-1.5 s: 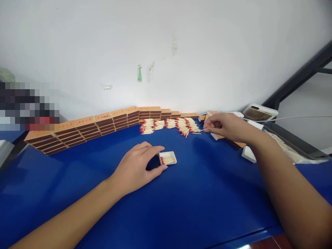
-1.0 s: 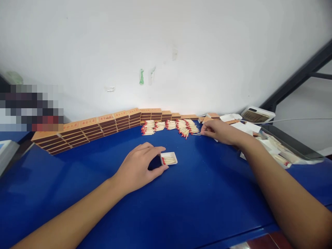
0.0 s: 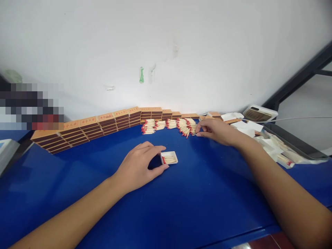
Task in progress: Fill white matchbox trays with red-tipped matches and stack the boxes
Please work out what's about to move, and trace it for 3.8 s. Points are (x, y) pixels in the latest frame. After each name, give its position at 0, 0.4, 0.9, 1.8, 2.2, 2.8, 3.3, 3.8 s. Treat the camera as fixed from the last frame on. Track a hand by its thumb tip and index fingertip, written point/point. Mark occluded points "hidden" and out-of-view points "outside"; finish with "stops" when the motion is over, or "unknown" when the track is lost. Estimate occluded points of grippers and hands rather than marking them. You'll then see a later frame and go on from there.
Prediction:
red-tipped match: (196, 135) (196, 135) (168, 156) hidden hidden hidden hidden hidden
right hand: (196, 134)/(198, 134) (196, 133)/(199, 135) (174, 155)/(174, 158) (195, 134)/(197, 134) (195, 133)/(198, 135) (196, 136)/(199, 137) (195, 137)/(198, 137) (194, 138)/(198, 138)

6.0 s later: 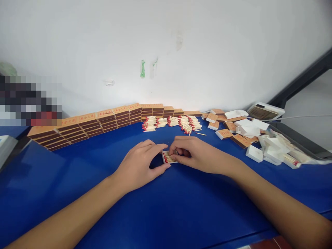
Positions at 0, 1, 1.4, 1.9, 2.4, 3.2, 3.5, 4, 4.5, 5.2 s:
red-tipped match: (201, 134) (195, 136) (170, 154) (171, 153) hidden hidden hidden hidden hidden hidden
red-tipped match: hidden hidden hidden hidden (196, 131) (194, 131) (171, 153) (170, 155) hidden hidden
right hand: (172, 156)/(172, 158) (192, 135)/(197, 136) (172, 153)/(174, 155) (175, 148)/(178, 149) (197, 130)/(197, 130) (193, 132)/(197, 134) (176, 152)/(178, 154) (172, 152)/(173, 154) (193, 131)/(193, 132) (185, 130)/(186, 132)

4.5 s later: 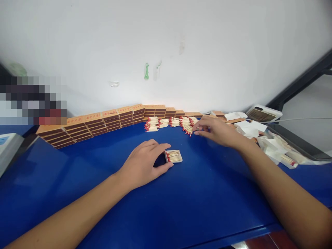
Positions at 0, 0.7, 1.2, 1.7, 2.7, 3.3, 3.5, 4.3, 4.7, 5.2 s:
red-tipped match: hidden (185, 132) (185, 132) (184, 133) (178, 141) (172, 153) (172, 153) (173, 154) (173, 154) hidden
right hand: (195, 131)/(194, 132) (187, 131)/(188, 132) (188, 130)/(189, 133) (186, 131)/(186, 133) (181, 139)/(182, 142) (175, 153)/(174, 154) (175, 152)/(175, 154) (177, 152)/(179, 154) stops

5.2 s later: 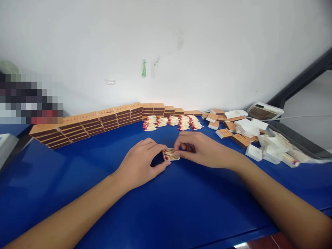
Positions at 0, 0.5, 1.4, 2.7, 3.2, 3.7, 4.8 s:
red-tipped match: hidden (184, 130) (184, 132) (172, 152) hidden hidden hidden
red-tipped match: hidden hidden hidden hidden (184, 130) (183, 132) (171, 151)
left hand: (169, 161)/(169, 152) (169, 162)/(168, 152) (169, 161)/(169, 152) (168, 161)/(168, 143) (169, 162)/(169, 152) (169, 162)/(169, 152) (169, 161)/(169, 140)
right hand: (176, 151)/(178, 153) (188, 129)/(188, 130) (187, 131)/(188, 133) (178, 140)/(180, 142) (189, 130)/(188, 132) (187, 132)/(188, 133) (177, 150)/(178, 151)

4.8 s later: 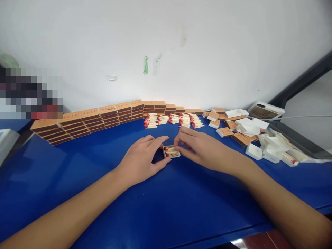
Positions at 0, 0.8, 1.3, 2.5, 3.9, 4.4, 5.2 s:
red-tipped match: hidden (184, 129) (184, 129) (171, 152) hidden hidden hidden
left hand: (169, 158)/(170, 138) (169, 158)/(170, 148) stops
right hand: (178, 147)/(178, 149) (188, 128)/(187, 129) (187, 129)/(189, 132) (176, 152)/(177, 155) (188, 126)/(189, 129) (186, 127)/(186, 129) (186, 128)/(189, 130)

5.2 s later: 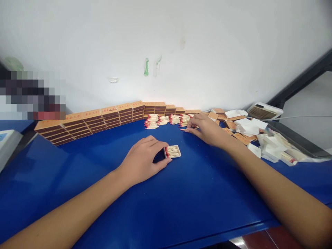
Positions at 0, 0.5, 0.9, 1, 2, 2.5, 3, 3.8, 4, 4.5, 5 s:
red-tipped match: (184, 129) (183, 131) (171, 148) (171, 149) (171, 148) hidden hidden hidden hidden hidden hidden
red-tipped match: hidden hidden hidden hidden hidden hidden (184, 127) (182, 129) (182, 129) (181, 129) (172, 144)
right hand: (186, 129)/(189, 130) (187, 130)/(189, 132) (175, 147)/(176, 151) (175, 147)/(177, 150) (175, 147)/(177, 150) (188, 127)/(186, 128) (186, 126)/(187, 129) (188, 127)/(189, 130) (187, 126)/(188, 130) (184, 129)/(186, 131) (178, 141)/(180, 145)

